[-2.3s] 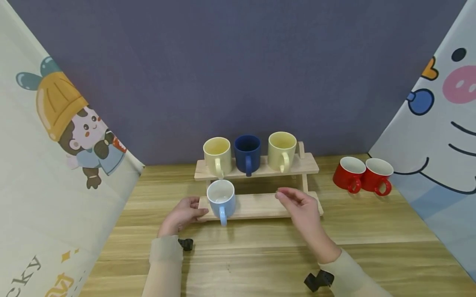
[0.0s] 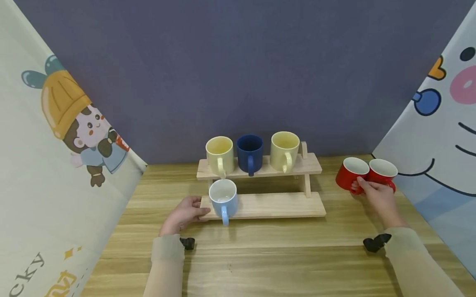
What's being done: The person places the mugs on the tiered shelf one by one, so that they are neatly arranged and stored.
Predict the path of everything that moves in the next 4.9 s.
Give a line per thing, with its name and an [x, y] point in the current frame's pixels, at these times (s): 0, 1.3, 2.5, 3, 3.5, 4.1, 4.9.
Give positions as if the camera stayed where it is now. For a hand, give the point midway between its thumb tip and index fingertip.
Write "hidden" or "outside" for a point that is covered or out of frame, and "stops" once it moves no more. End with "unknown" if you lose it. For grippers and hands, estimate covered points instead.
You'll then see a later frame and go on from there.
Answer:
red mug with white interior: [353, 174] [356, 173] [323, 189] [291, 196] [266, 197] [254, 197] [253, 196]
right hand: [364, 182] [365, 181] [330, 205] [297, 215] [269, 215] [255, 214] [256, 211]

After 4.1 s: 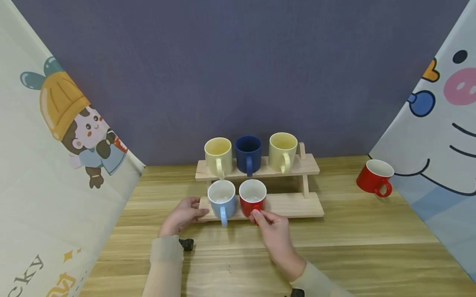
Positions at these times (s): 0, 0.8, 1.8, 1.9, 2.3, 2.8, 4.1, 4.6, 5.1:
right hand: [254, 214] [255, 211] [304, 191] [309, 189] [344, 177] [380, 171] [395, 184] [390, 185] [381, 185]

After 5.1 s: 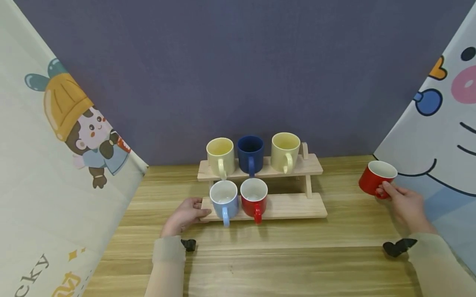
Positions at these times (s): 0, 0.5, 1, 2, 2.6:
red mug with white interior: [378, 178] [373, 176] [361, 178] [305, 196] hidden
right hand: [387, 185] [381, 183] [368, 189] [311, 210] unknown

